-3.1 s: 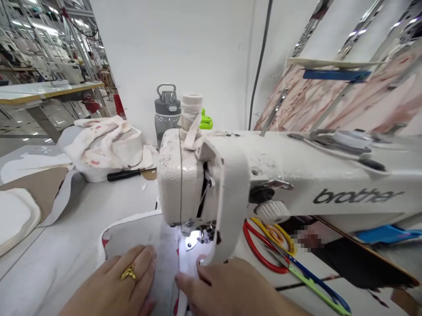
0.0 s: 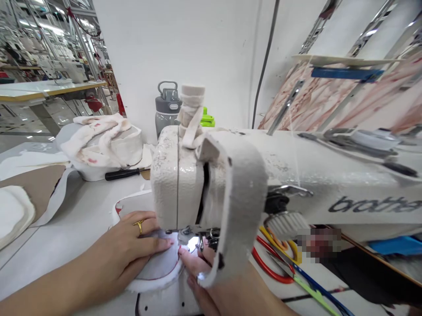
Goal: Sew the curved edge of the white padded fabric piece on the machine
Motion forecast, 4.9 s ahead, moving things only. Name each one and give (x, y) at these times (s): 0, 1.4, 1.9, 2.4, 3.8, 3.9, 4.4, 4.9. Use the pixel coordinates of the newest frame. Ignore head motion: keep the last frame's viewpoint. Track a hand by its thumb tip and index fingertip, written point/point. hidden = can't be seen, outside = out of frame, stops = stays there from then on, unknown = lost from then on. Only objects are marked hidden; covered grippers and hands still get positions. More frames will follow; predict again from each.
white padded fabric piece: (150, 241) (138, 236) (127, 254) (123, 258) (131, 265) (135, 264) (137, 256) (141, 243)
left hand: (153, 243)/(171, 244) (153, 247)/(170, 237) (161, 262)/(173, 241) (159, 261)/(170, 238) (157, 281)/(172, 251) (159, 298)/(177, 260) (161, 282)/(175, 250) (161, 263)/(181, 254)
right hand: (189, 270)/(182, 255) (192, 273)/(195, 275) (189, 277)/(194, 280) (187, 273)/(192, 280) (189, 276)/(194, 285) (189, 276)/(194, 283) stops

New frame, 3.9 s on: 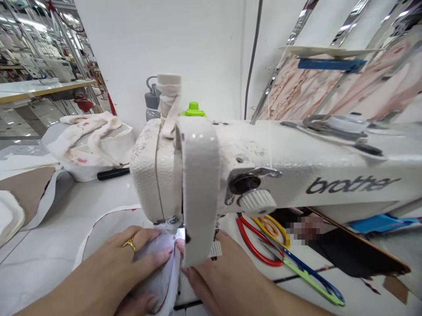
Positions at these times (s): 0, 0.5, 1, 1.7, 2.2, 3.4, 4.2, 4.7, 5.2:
white padded fabric piece: (131, 259) (133, 252) (136, 239) (133, 227) (129, 239) (142, 271) (154, 271) (158, 274) (159, 274)
left hand: (155, 289)/(172, 253) (158, 274)/(170, 243) (156, 256)/(176, 246) (154, 243)/(166, 240) (158, 250)/(164, 236) (149, 264)/(167, 245) (157, 301)/(169, 254) (168, 307)/(166, 258) (166, 291)/(164, 258)
right hand: (185, 266)/(191, 273) (185, 268)/(189, 273) (185, 268)/(188, 272) (184, 266)/(189, 273) (185, 266)/(188, 266) (179, 279)/(173, 258) (192, 273)/(190, 270) (196, 263)/(189, 258) (195, 254)/(189, 252)

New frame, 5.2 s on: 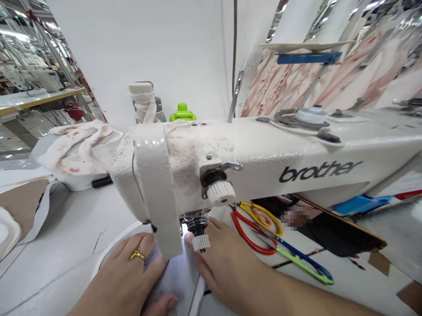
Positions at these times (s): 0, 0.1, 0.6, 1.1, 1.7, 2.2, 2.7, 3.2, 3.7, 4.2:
white padded fabric piece: (158, 274) (158, 274) (150, 268) (147, 264) (146, 256) (147, 247) (142, 238) (140, 232) (139, 230) (138, 224)
left hand: (166, 289)/(163, 259) (164, 285)/(161, 260) (148, 281)/(170, 265) (144, 276)/(168, 265) (139, 297)/(165, 265) (135, 289)/(158, 266) (122, 282)/(167, 251) (128, 256)/(166, 245) (134, 247)/(166, 241) unknown
right hand: (193, 251)/(187, 249) (192, 250)/(188, 250) (190, 249)/(184, 245) (188, 260)/(184, 248) (190, 255)/(187, 252) (188, 260)/(186, 257) (187, 263)/(190, 265) (186, 265)/(196, 272) (184, 261)/(192, 267) (182, 262)/(188, 262)

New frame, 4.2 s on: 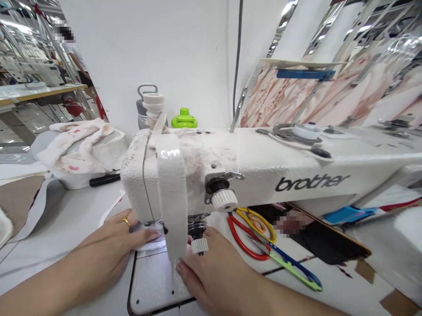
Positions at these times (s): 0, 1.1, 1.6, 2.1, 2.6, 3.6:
white padded fabric piece: (135, 225) (122, 243) (115, 261) (115, 264) (118, 264) (123, 247)
right hand: (178, 264)/(183, 265) (177, 266)/(184, 270) (177, 269)/(178, 265) (177, 275)/(172, 268) (179, 269)/(184, 269) (180, 275)/(176, 269)

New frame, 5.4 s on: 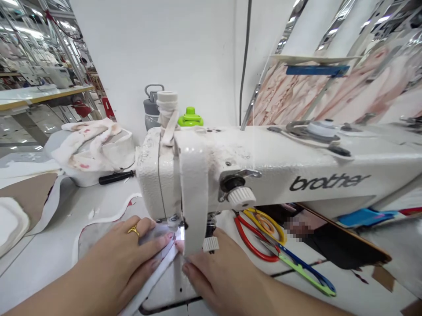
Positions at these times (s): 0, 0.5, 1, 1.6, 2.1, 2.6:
white padded fabric piece: (127, 253) (124, 260) (138, 264) (140, 263) (141, 264) (122, 276)
right hand: (184, 265)/(189, 267) (186, 264)/(189, 261) (188, 258)/(191, 262) (188, 257)/(193, 268) (193, 256)/(191, 263) outside/(176, 309)

